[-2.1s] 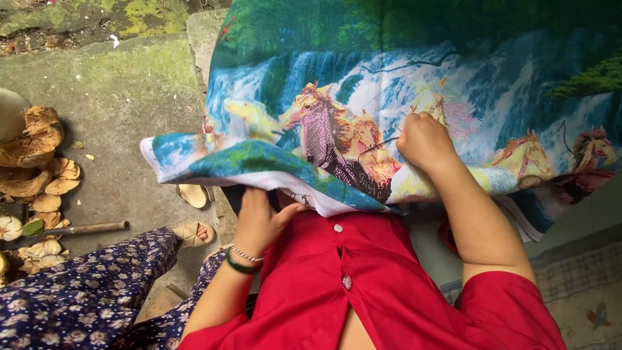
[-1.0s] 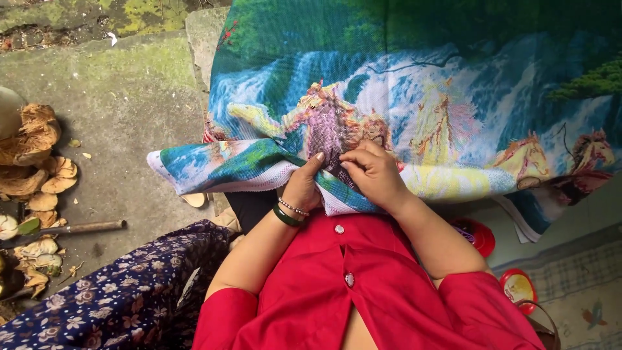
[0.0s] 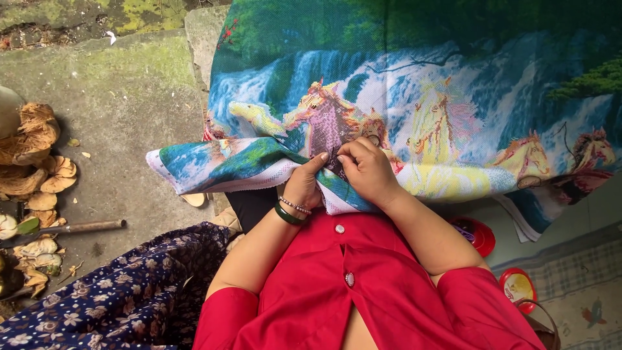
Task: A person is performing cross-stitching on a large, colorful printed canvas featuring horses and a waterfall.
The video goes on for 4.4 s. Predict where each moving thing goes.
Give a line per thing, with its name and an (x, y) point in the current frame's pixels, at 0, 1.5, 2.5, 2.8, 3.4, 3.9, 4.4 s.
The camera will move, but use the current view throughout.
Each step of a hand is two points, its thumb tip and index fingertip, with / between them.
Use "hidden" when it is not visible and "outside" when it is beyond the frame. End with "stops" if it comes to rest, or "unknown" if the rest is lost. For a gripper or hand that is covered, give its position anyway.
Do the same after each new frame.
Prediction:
needle with dark thread: (337, 158) (331, 154) (503, 156) (343, 158) (338, 154) stops
left hand: (333, 155)/(331, 151) (334, 156)/(333, 150) (321, 150)/(325, 146) (330, 149)/(327, 144) (334, 154)/(331, 147) stops
right hand: (341, 156)/(340, 153) (338, 147)/(330, 143) (579, 148)/(565, 147) (353, 158)/(346, 156) (344, 154)/(341, 151) stops

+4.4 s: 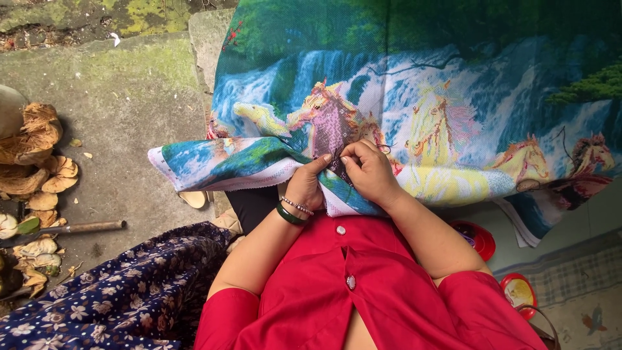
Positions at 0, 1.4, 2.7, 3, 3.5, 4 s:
needle with dark thread: (339, 159) (337, 153) (365, 156) (339, 159) stops
right hand: (343, 157)/(343, 155) (346, 151)/(336, 145) (379, 154)/(371, 155) (345, 159)/(343, 156) stops

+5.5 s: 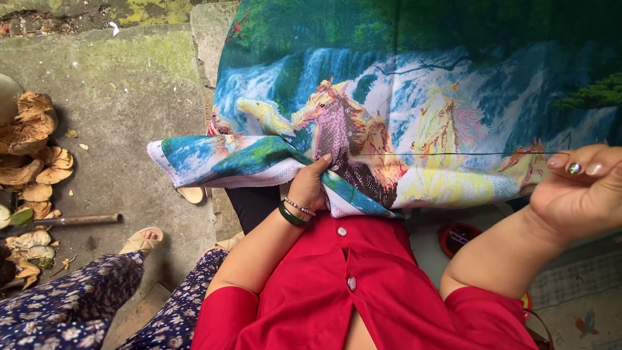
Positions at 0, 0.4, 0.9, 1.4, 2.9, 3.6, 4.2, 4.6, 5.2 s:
needle with dark thread: (554, 156) (360, 160) (345, 160) (342, 160) (367, 150) (367, 150) (367, 150) (354, 148) (332, 159)
left hand: (331, 156)/(334, 149) (341, 157)/(339, 151) (342, 161)/(341, 156) (342, 160)/(341, 155) (338, 214)/(342, 197) (179, 52)/(182, 2) (290, 217)/(308, 206) (323, 175)/(318, 182) (340, 159)/(337, 155)
right hand: outside/(590, 174) (374, 163)/(366, 158) (351, 160)/(348, 157) (347, 157)/(347, 156) (404, 94)/(397, 66) (567, 51)/(585, 5) (394, 244)/(368, 221) (358, 148)/(357, 131) (335, 161)/(330, 151)

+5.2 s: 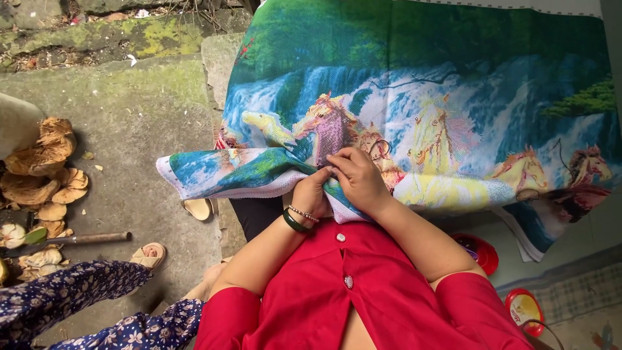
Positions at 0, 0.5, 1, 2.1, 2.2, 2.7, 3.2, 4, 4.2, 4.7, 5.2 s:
needle with dark thread: (329, 165) (331, 162) (500, 163) (340, 167) (341, 167) (340, 167) (342, 167) (338, 168) (339, 168) (337, 167) (331, 169)
right hand: (332, 167)/(327, 158) (333, 160)/(333, 161) (573, 169)/(572, 171) (345, 168)/(343, 164) (346, 168)/(344, 165) (343, 164)/(342, 163) (347, 164)/(346, 165) (343, 164)/(342, 164) (342, 164)/(342, 165) (339, 163)/(341, 160) (336, 164)/(333, 167)

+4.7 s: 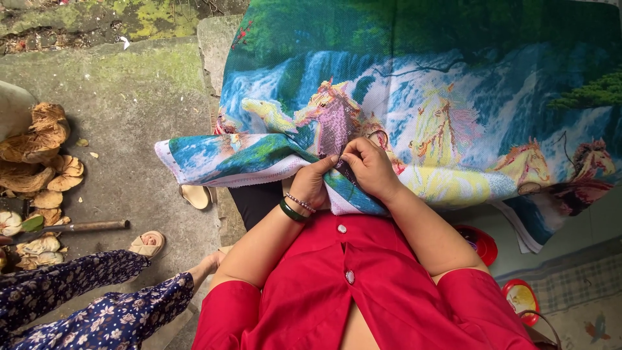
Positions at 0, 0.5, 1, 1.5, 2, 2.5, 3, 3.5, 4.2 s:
needle with dark thread: (340, 157) (335, 160) (441, 165) (435, 147) (343, 160) (343, 159) (341, 159) (338, 158) (502, 160)
left hand: (342, 159)/(340, 153) (342, 160)/(341, 155) (331, 155)/(333, 150) (337, 154)/(333, 149) (340, 161)/(338, 157) (341, 160)/(339, 155) (340, 161)/(338, 156) (342, 162)/(341, 158) (329, 155)/(332, 154)
right hand: (342, 154)/(344, 151) (339, 154)/(336, 157) (494, 158)/(461, 159) (452, 135)/(454, 137) (348, 160)/(346, 158) (348, 158)/(346, 156) (344, 156)/(344, 156) (344, 158)/(336, 149) (570, 139)/(564, 145)

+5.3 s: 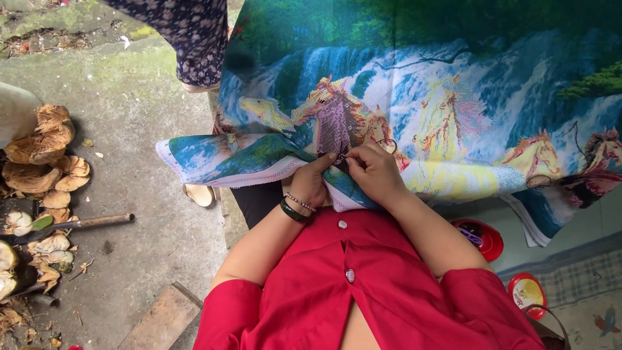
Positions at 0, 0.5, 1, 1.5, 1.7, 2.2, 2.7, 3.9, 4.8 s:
needle with dark thread: (345, 157) (343, 158) (342, 153) (343, 148) (438, 123) (504, 126) (339, 168) stops
left hand: (343, 155)/(335, 152) (344, 156)/(335, 150) (345, 159)/(338, 154) (345, 152)/(340, 147) (330, 154)/(337, 148) (331, 155)/(335, 149) (339, 158)/(335, 153) stops
right hand: (348, 159)/(347, 156) (347, 155)/(347, 154) (348, 153)/(345, 145) (357, 147)/(355, 147) (490, 108)/(489, 109) (551, 110)/(542, 112) (346, 168)/(346, 165) (344, 163)/(345, 161) (341, 166)/(345, 162)

